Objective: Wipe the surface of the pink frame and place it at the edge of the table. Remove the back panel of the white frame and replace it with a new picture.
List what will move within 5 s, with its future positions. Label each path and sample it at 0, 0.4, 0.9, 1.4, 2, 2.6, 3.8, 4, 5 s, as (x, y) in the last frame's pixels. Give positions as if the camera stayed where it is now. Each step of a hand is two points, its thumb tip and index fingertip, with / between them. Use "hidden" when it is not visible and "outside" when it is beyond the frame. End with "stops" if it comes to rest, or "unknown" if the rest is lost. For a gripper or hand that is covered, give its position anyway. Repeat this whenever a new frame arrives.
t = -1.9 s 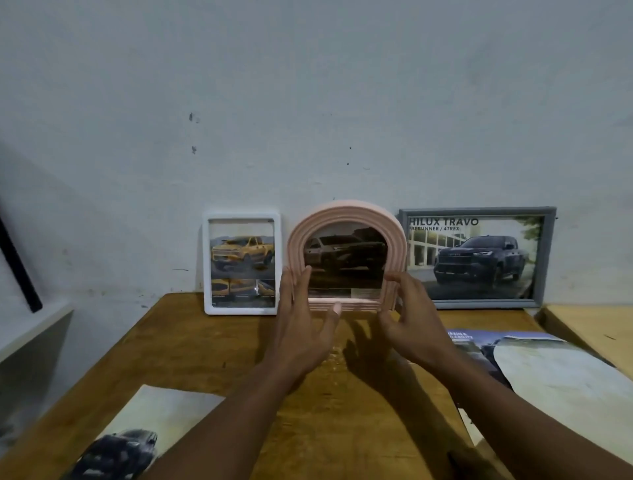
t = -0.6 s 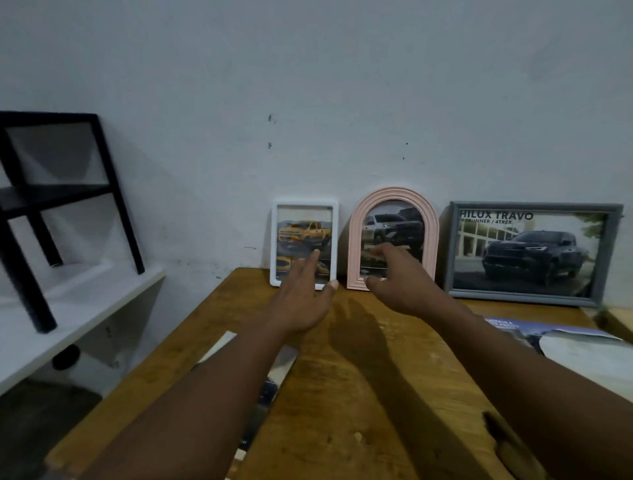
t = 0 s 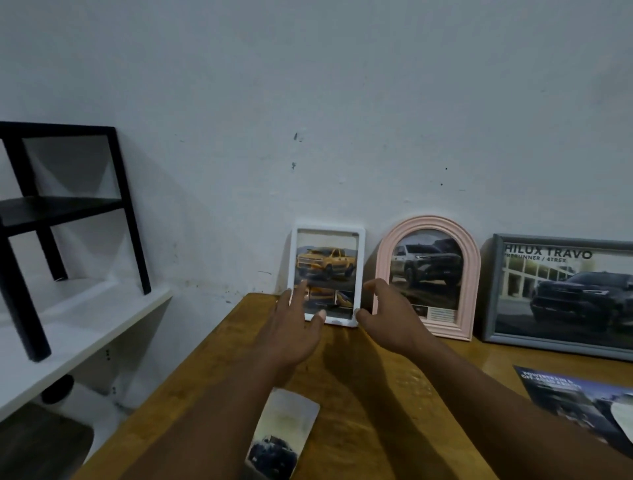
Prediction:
white picture frame: (326, 274) (326, 272) (330, 284) (502, 382) (479, 464) (475, 467) (485, 476) (476, 469) (428, 445)
brown frame back panel: hidden hidden hidden hidden outside (487, 475) (488, 464) (481, 452) (566, 430)
yellow truck picture with SAFETY page on reverse: (326, 274) (326, 272) (330, 284) (501, 384) hidden hidden hidden hidden (447, 463)
left hand: (325, 309)/(304, 278) (319, 287)/(293, 262) (311, 291)/(287, 266) (453, 363)/(435, 342) (431, 368)/(417, 366) (443, 401)/(418, 361) (478, 430)/(425, 342) (471, 420)/(421, 337) (451, 408)/(431, 358)
right hand: (354, 310)/(362, 282) (341, 300)/(352, 279) (366, 299)/(368, 280) (505, 310)/(511, 309) (480, 418)/(492, 400) (468, 397)/(483, 386) (475, 362)/(494, 349) (480, 355)/(497, 345) (569, 383)/(565, 370)

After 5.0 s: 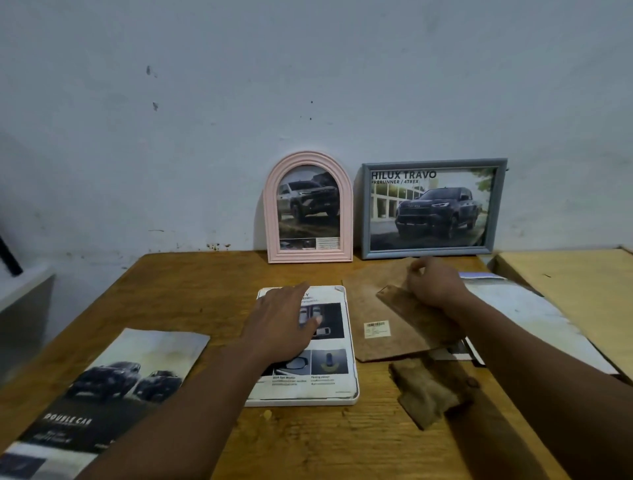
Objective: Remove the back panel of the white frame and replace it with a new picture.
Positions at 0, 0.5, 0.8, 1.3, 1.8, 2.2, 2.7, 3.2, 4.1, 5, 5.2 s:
white picture frame: (302, 346) (276, 351) (274, 349) (274, 349) (275, 349) (268, 352) stops
brown frame back panel: (401, 310) (374, 321) stops
yellow truck picture with SAFETY page on reverse: (305, 343) (305, 343) (305, 343) (265, 346) (264, 343) (263, 325) (332, 317) (416, 254) (488, 323) (470, 318) (470, 318)
Double Cab picture with orange trucks on reverse: (109, 401) (109, 401) (109, 401) (109, 401) (109, 401) (109, 401) (109, 401) (109, 401) (109, 401) (131, 406) (127, 404)
left hand: (321, 314)/(308, 279) (291, 308)/(277, 282) (274, 320)/(261, 291) (273, 318)/(259, 285) (273, 316)/(256, 283) (274, 302)/(249, 258) (306, 283)/(307, 267) (382, 226)/(383, 208) (430, 307)/(423, 288) (121, 373)/(107, 349) (119, 369)/(104, 343)
right hand: (410, 277)/(411, 269) (310, 310)/(313, 290) (288, 315)/(296, 285) (297, 300)/(305, 276) (296, 275)/(293, 259) (314, 233)/(311, 227) (369, 292)/(382, 250) (455, 233)/(448, 216) (444, 284)/(443, 268) (139, 378)/(157, 337) (136, 373)/(135, 335)

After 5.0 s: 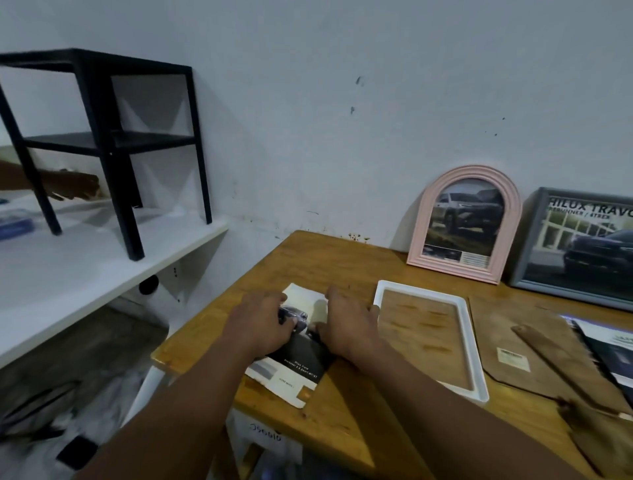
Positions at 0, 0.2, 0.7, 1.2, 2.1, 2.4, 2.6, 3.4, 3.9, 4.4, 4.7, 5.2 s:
brown frame back panel: (534, 351) (534, 351) (534, 351) (534, 351) (531, 331) (453, 323) (427, 333) (426, 334) (423, 343) (424, 344) stops
Double Cab picture with orange trucks on reverse: (295, 344) (294, 341) (410, 302) (415, 337) (417, 335) (399, 335) hidden hidden hidden hidden hidden hidden
left hand: (296, 316)/(284, 294) (296, 312)/(285, 288) (381, 288)/(372, 259) (385, 312)/(385, 296) (393, 313)/(393, 294) (389, 306)/(390, 287) (391, 304)/(391, 282) (395, 307)/(386, 283) (402, 309)/(398, 296) (414, 322)/(410, 295) (415, 323)/(408, 295) (413, 319)/(403, 313)
right hand: (312, 324)/(326, 296) (313, 319)/(316, 289) (423, 270)/(423, 249) (420, 315)/(417, 305) (523, 320)/(530, 316) (451, 312)/(454, 304) (425, 325)/(426, 306) (422, 308)/(427, 307) (438, 310)/(443, 314) (436, 313)/(447, 319) (430, 319)/(442, 320) (446, 315)/(472, 317)

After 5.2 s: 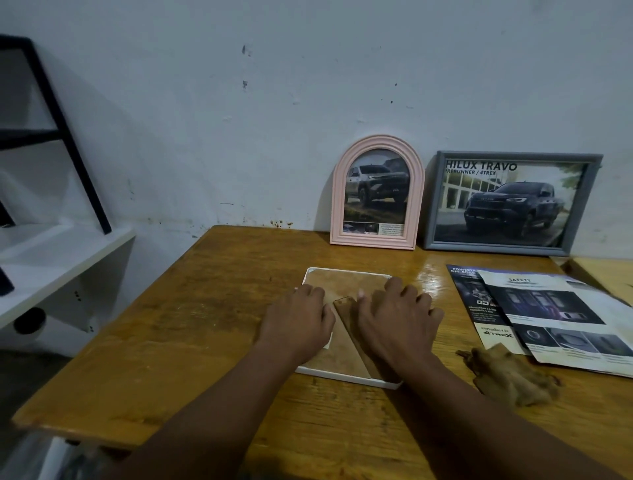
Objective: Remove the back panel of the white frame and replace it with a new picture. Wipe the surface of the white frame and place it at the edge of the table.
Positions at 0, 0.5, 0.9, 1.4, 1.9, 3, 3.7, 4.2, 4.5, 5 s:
white picture frame: (347, 327) (419, 292) (361, 287) (363, 318) (363, 315) (364, 319) stops
brown frame back panel: (347, 326) (420, 290) hidden hidden hidden hidden hidden hidden hidden hidden
Double Cab picture with orange trucks on reverse: hidden hidden (361, 287) (364, 316) stops
brown wiping cloth: (508, 375) (508, 375) (508, 375) (508, 375) (523, 396) (342, 288) (378, 279) (340, 298) (352, 296) (338, 309)
left hand: (331, 301)/(324, 296) (402, 281)/(406, 278) (346, 208)/(348, 208) (345, 301)/(329, 274) (355, 309)/(344, 280) (328, 286)/(317, 250) (334, 287)/(322, 262) (328, 277)/(316, 259) (329, 280)/(321, 262) (325, 275)/(315, 262)
right hand: (361, 292)/(388, 288) (458, 222)/(448, 225) (380, 227)/(379, 221) (389, 303)/(395, 279) (453, 353)/(470, 324) (333, 294)/(321, 283) (373, 293)/(367, 273) (329, 302)/(324, 294) (360, 307)/(342, 295) (332, 319)/(329, 312)

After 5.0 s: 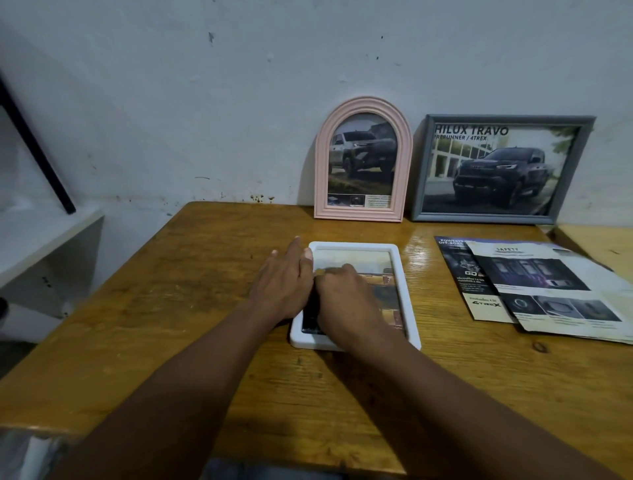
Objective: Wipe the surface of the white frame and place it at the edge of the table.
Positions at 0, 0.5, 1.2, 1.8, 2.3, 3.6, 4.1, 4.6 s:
brown wiping cloth: (321, 287) (365, 290) (350, 305) (381, 323) (428, 260) (333, 343) (364, 358) (325, 322)
left hand: (309, 252)/(298, 239) (315, 257)/(305, 240) (313, 256)/(306, 246) (310, 257)/(307, 252) (328, 254)/(317, 226) (321, 241)/(323, 241) (380, 368)/(382, 317) (330, 328)/(327, 300)
right hand: (318, 297)/(315, 290) (372, 300)/(364, 289) (353, 313)/(347, 306) (398, 334)/(373, 317) (447, 243)/(418, 252) (326, 362)/(317, 325) (382, 272)/(384, 282) (374, 289)/(385, 270)

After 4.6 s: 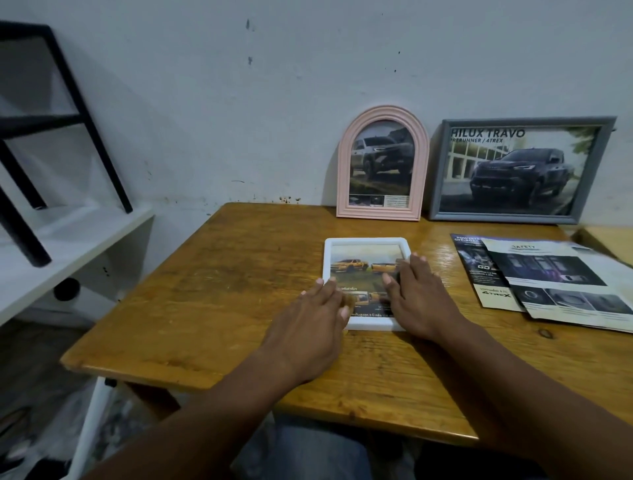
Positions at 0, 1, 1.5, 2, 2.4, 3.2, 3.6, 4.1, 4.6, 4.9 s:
white picture frame: (368, 282) (375, 284) (378, 287) (376, 288) (376, 287) (376, 285) (376, 286) (362, 255) (275, 133) (270, 159)
Double Cab picture with orange trucks on reverse: (366, 281) (375, 284) (378, 285) (376, 286) (376, 286) (377, 284) (376, 284) (362, 254) (275, 133) (270, 159)
brown wiping cloth: (341, 302) (332, 256) (386, 244) (401, 253) (397, 276) (472, 321) (474, 326) (474, 326) hidden hidden
left hand: (345, 306)/(344, 284) (328, 252)/(306, 220) (346, 260)/(336, 221) (343, 261)/(334, 237) (343, 259)/(335, 238) (363, 276)/(348, 242) (355, 273)/(340, 246) (347, 246)/(338, 225) (281, 172)/(246, 133) (273, 183)/(247, 156)
right hand: (387, 276)/(399, 261) (328, 252)/(314, 243) (400, 241)/(389, 237) (417, 248)/(404, 248) (416, 283)/(403, 281) (482, 308)/(465, 311) (454, 286)/(451, 265) (381, 239)/(392, 225) (302, 178)/(308, 132) (293, 199)/(294, 164)

